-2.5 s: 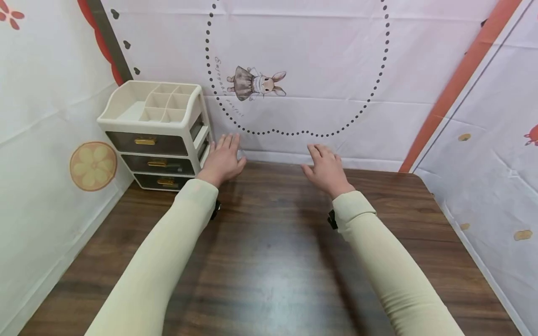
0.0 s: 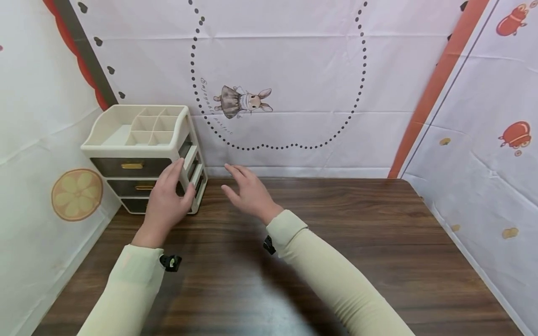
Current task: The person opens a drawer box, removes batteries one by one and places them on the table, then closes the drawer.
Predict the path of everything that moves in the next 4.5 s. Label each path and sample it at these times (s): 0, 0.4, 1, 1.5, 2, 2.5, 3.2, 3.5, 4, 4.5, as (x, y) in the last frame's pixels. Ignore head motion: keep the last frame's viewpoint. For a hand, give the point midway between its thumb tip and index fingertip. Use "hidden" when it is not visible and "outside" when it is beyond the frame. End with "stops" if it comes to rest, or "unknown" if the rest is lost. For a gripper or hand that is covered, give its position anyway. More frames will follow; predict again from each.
translucent gray drawer with gold handle: (133, 168) (133, 168) (133, 168) (133, 168) (133, 168) (133, 168) (133, 167) (133, 167) (137, 167) (147, 168)
left hand: (183, 171) (166, 175) (137, 175) (107, 172) (88, 169) (79, 164) (88, 159) (90, 159) (93, 161) (102, 162)
right hand: (220, 175) (213, 174) (204, 175) (196, 172) (186, 169) (177, 161) (170, 160) (170, 163) (175, 162) (185, 163)

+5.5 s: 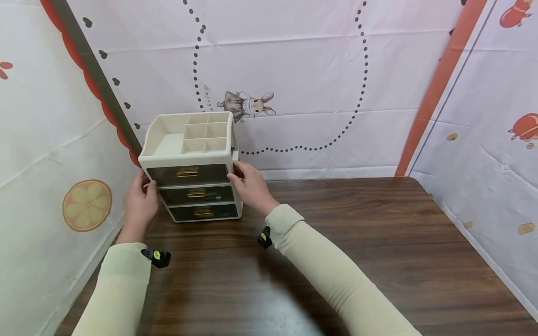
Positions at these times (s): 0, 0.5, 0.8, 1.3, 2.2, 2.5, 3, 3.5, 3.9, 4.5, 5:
cream drawer organizer box: (192, 165) (208, 165) (218, 163) (237, 162) (267, 160) (275, 159) (279, 159) stops
translucent gray drawer with gold handle: (188, 175) (206, 173) (217, 173) (237, 172) (268, 168) (275, 167) stops
left hand: (143, 172) (164, 171) (174, 171) (194, 172) (225, 168) (233, 167) (238, 165) (238, 165) (239, 168) stops
right hand: (225, 168) (242, 168) (252, 167) (271, 165) (301, 162) (309, 160) (313, 161) (313, 161) (313, 163) (313, 166) (289, 166)

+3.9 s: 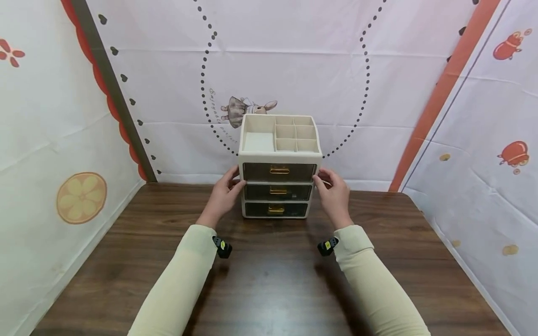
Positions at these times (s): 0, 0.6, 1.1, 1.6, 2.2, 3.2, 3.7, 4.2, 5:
translucent gray drawer with gold handle: (279, 173) (279, 173) (279, 173) (279, 173) (279, 172) (281, 186) (282, 194) (283, 203) (282, 209)
right hand: (312, 172) (312, 175) (289, 173) (273, 171) (274, 170) (275, 185) (276, 193) (275, 201) (274, 209)

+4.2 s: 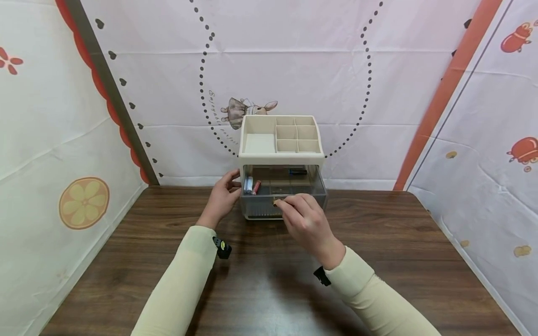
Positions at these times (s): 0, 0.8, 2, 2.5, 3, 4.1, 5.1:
right hand: (275, 204) (274, 212) (277, 212) (285, 188) (284, 183) (299, 200) (303, 191)

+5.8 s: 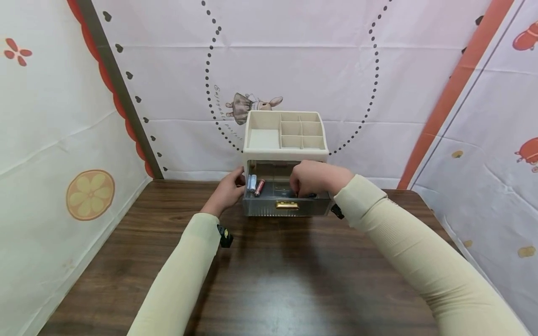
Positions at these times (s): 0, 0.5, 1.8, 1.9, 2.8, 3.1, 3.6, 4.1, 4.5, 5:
blue and black battery: (308, 195) (296, 191) (318, 168) (321, 167) (340, 171) (341, 174) (339, 184) (338, 190) (337, 194) hidden
right hand: (298, 194) (293, 194) (313, 169) (316, 168) (337, 172) (338, 176) (335, 185) (335, 191) (334, 196) (329, 201)

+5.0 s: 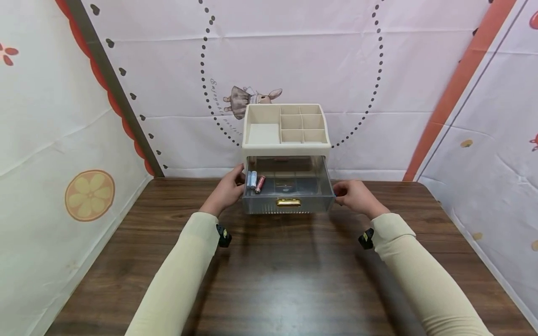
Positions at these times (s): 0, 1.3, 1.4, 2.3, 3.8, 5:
right hand: (332, 196) (328, 208) (328, 209) (330, 211) (335, 188) (333, 172)

